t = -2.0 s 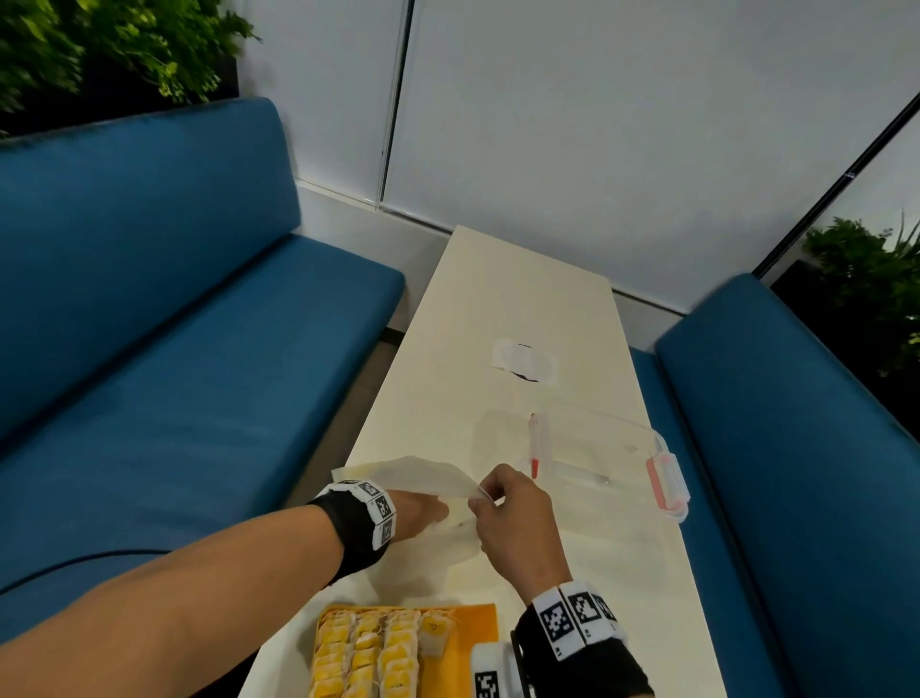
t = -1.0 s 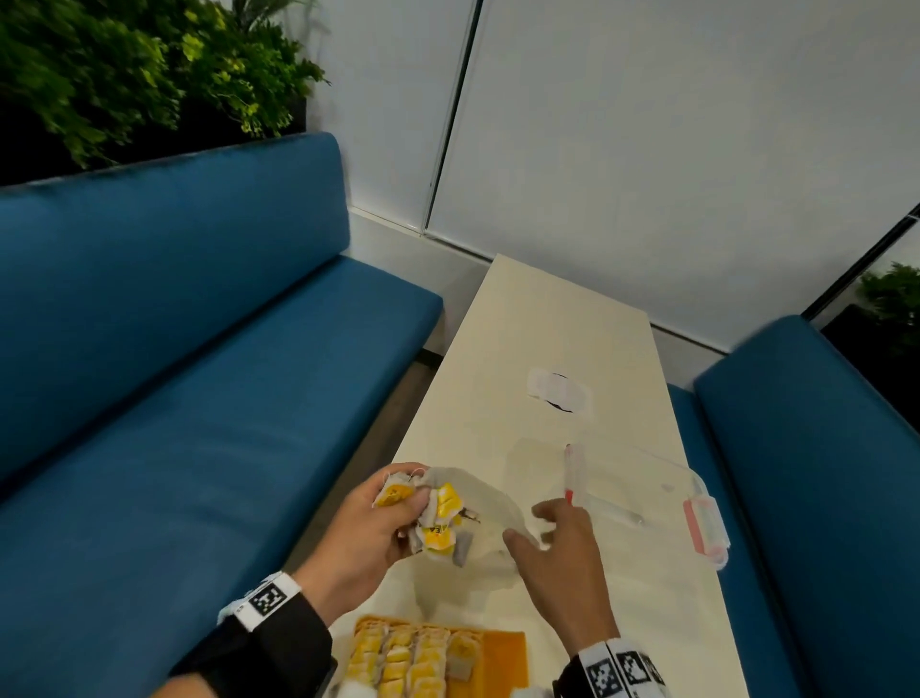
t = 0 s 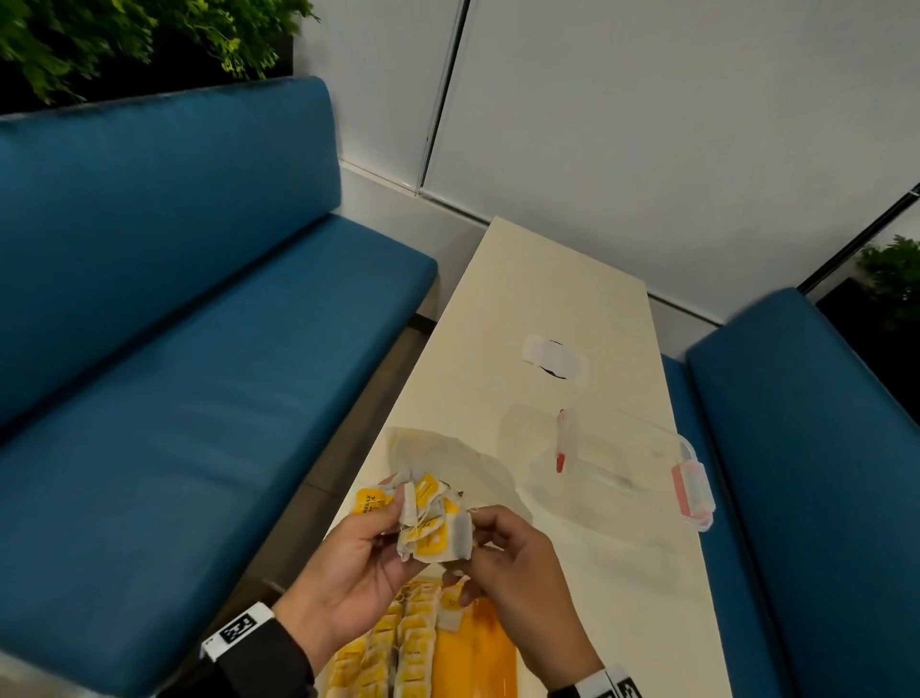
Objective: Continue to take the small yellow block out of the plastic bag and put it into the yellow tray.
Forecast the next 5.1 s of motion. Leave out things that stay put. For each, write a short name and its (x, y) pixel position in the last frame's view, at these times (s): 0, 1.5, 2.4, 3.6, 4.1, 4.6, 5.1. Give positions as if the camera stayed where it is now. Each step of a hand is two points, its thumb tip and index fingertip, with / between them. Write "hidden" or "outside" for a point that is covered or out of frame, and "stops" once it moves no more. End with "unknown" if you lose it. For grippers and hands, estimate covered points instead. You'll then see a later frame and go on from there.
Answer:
bunch of yellow-and-white tea bags: (423, 520) (363, 561) (369, 571) (393, 573) (398, 585) (401, 587) (380, 598)
yellow-and-white tea bag: (459, 537) (458, 591) (452, 636) hidden (444, 633) stops
yellow-and-white tea bag: hidden hidden hidden hidden (416, 558) (438, 549) (488, 575)
left hand: (408, 498)/(435, 489) (393, 542)/(404, 536) (394, 546)/(402, 536) (408, 525)/(424, 533) (410, 520)/(445, 550) (411, 532)/(433, 543) (391, 549)/(410, 550)
right hand: (452, 554)/(451, 527) (470, 591)/(481, 586) (460, 642)/(454, 629) (428, 571)/(415, 559) (414, 563)/(418, 563) (448, 547)/(454, 543) (494, 581)/(486, 561)

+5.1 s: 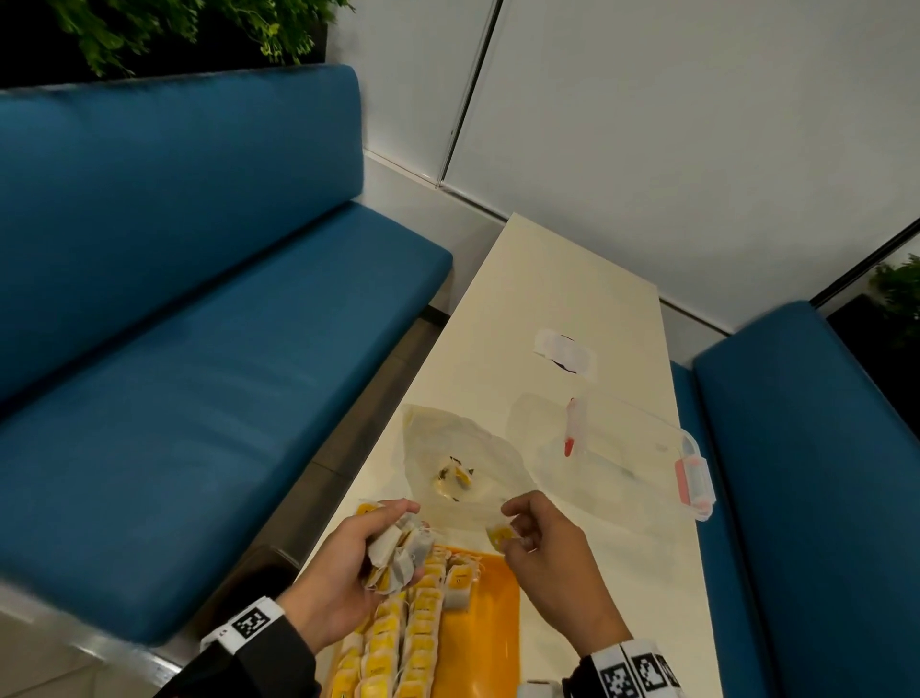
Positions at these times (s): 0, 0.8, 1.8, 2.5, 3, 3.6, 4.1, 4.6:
bunch of yellow-and-white tea bags: (398, 551) (390, 559) (398, 558) (413, 529) (411, 526) (404, 530) (401, 538) (395, 536)
yellow-and-white tea bag: (500, 537) (457, 606) (456, 599) (456, 599) (456, 599) (456, 599) (456, 599) hidden
yellow-and-white tea bag: hidden hidden hidden hidden hidden (431, 552) (490, 542) (457, 627)
left hand: (411, 507)/(427, 512) (398, 518)/(415, 519) (406, 505)/(424, 521) (396, 491)/(441, 508) (395, 501)/(439, 507) (393, 500)/(436, 499) (383, 496)/(427, 497) (371, 495)/(417, 501)
right hand: (505, 543)/(499, 524) (470, 623)/(462, 600) (468, 549)/(463, 538) (396, 566)/(411, 568) (394, 549)/(415, 569) (441, 553)/(437, 547) (499, 535)/(500, 535) (475, 620)/(457, 609)

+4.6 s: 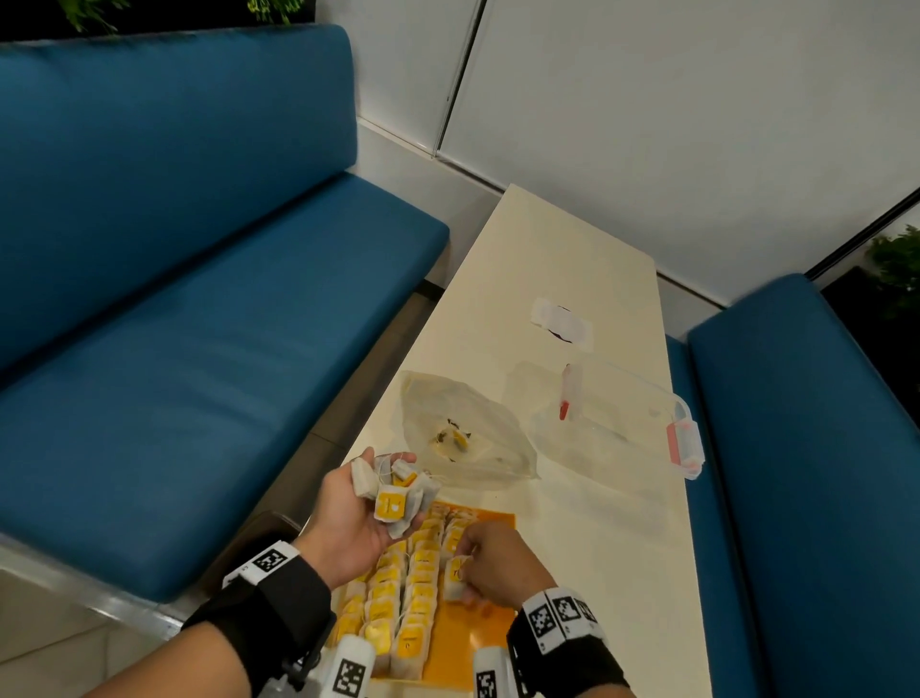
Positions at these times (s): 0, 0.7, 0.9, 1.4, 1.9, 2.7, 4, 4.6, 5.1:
bunch of yellow-and-white tea bags: (395, 492) (394, 494) (395, 495) (406, 495) (400, 494) (411, 494) (404, 497) (416, 494) (413, 492)
yellow-and-white tea bag: (456, 576) (451, 556) (449, 556) hidden hidden (453, 557) hidden hidden hidden
yellow-and-white tea bag: (390, 505) (390, 507) (391, 508) (408, 514) (408, 522) (483, 509) (452, 573) stops
yellow-and-white tea bag: hidden hidden hidden hidden hidden (434, 496) (430, 503) (445, 510) (479, 500)
left hand: (371, 453)/(416, 459) (371, 456)/(416, 463) (372, 456)/(417, 463) (391, 459)/(431, 472) (396, 458)/(429, 473) (389, 453)/(429, 466) (386, 455)/(428, 471) (405, 451)/(443, 471) (399, 451)/(437, 472)
right hand: (473, 569)/(455, 559) (455, 546)/(452, 564) (447, 540)/(435, 552) (424, 503)/(417, 468) (410, 517)/(402, 511) (481, 515)/(499, 515) (473, 525)/(474, 518) (447, 515)/(450, 494) (481, 507)/(492, 504)

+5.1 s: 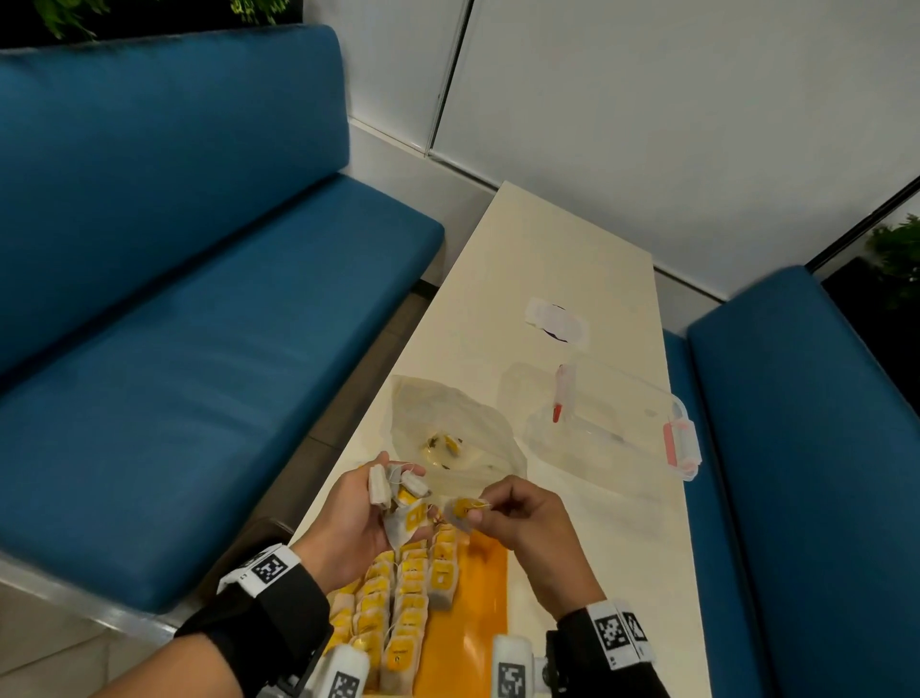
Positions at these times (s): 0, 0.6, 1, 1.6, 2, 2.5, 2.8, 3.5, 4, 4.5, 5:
bunch of yellow-and-white tea bags: (401, 501) (392, 504) (392, 502) (389, 501) (389, 502) (401, 493) (402, 492) (387, 483) (387, 494) (385, 494) (390, 501)
yellow-and-white tea bag: (464, 511) (465, 561) (450, 612) (440, 610) (438, 594) (439, 600) (439, 600) (439, 600) hidden hidden hidden
yellow-and-white tea bag: hidden hidden hidden hidden hidden (417, 513) (422, 511) (465, 535) (454, 616) (438, 617) (438, 612)
left hand: (386, 460)/(426, 480) (373, 459)/(414, 478) (376, 459)/(414, 477) (376, 458)/(413, 478) (373, 459)/(411, 476) (386, 457)/(426, 471) (386, 458)/(426, 470) (357, 452)/(401, 463) (360, 460)/(401, 474) (358, 461)/(401, 475) (367, 465)/(411, 478)
right hand: (469, 517)/(479, 514) (463, 555)/(469, 551) (460, 602)/(457, 601) (452, 584)/(448, 590) (452, 588)/(448, 581) (412, 517)/(432, 512) (413, 515)/(438, 495) (471, 523)/(480, 528) (464, 598)/(463, 594) (450, 595)/(450, 585) (451, 578)/(456, 568)

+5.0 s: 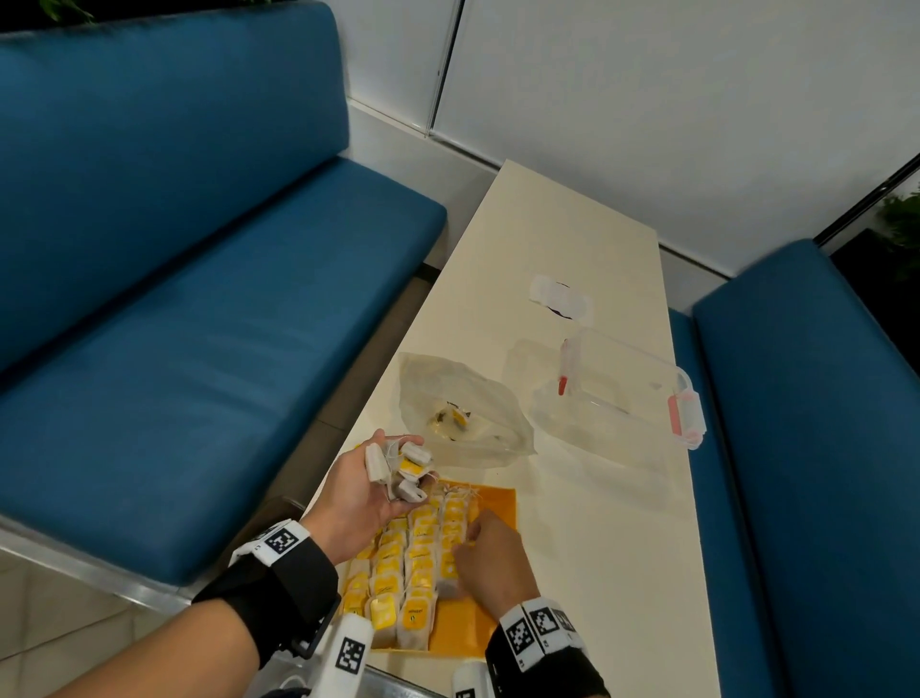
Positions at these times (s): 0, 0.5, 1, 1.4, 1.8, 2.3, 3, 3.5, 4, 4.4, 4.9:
bunch of yellow-and-white tea bags: (401, 469) (424, 486) (424, 486) (420, 488) (421, 493) (416, 500) (395, 484) (394, 482) (397, 482) (417, 496) (401, 494)
yellow-and-white tea bag: hidden (450, 484) (458, 481) (458, 488) (459, 481) (470, 469) (459, 567) (452, 588) stops
yellow-and-white tea bag: hidden hidden hidden hidden hidden hidden (423, 476) (422, 476) (425, 478) (464, 490) (468, 484)
left hand: (377, 435)/(420, 447) (413, 448)/(453, 454) (410, 448)/(451, 454) (408, 450)/(450, 456) (410, 451)/(452, 453) (416, 458)/(452, 476) (381, 451)/(424, 466) (382, 450)/(423, 464) (384, 450)/(426, 466) (422, 459)/(455, 486) (402, 457)/(438, 480)
right hand: (461, 541)/(466, 532) (448, 499)/(441, 471) (458, 488)/(450, 472) (465, 480)/(466, 475) (464, 479)/(473, 468) (477, 466)/(481, 468) (476, 547)/(469, 545) (469, 567)/(454, 561) (458, 559)/(457, 549) (455, 492)/(455, 475) (472, 482)/(476, 481)

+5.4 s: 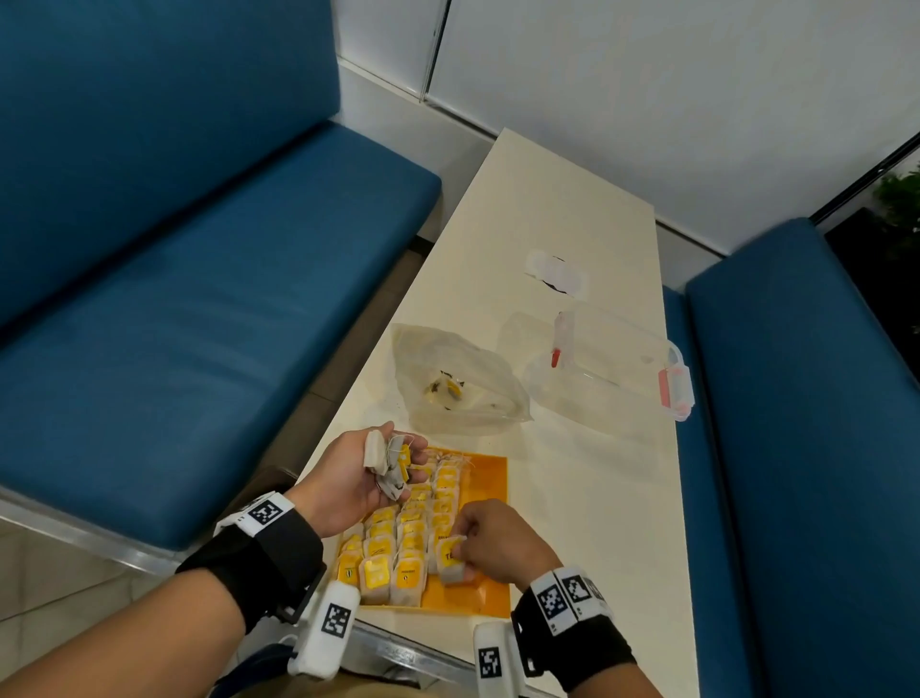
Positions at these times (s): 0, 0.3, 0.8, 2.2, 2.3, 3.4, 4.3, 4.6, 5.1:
bunch of yellow-and-white tea bags: (390, 461) (390, 459) (388, 460) (408, 470) (409, 474) (380, 462) (380, 468) stops
yellow-and-white tea bag: hidden hidden hidden (446, 455) (446, 461) (467, 478) (443, 568) (439, 571) (435, 570)
left hand: (391, 426)/(426, 449) (391, 425)/(426, 450) (390, 427)/(425, 450) (425, 435)/(462, 446) (426, 438)/(462, 453) (387, 423)/(428, 431) (388, 428)/(426, 437) stops
right hand: (458, 549)/(456, 541) (453, 564)/(445, 554) (454, 555)/(451, 545) (436, 481)/(440, 444) (433, 478)/(433, 448) (474, 484)/(469, 478) (454, 560)/(441, 556) (449, 551)/(448, 543) (443, 572)/(445, 565)

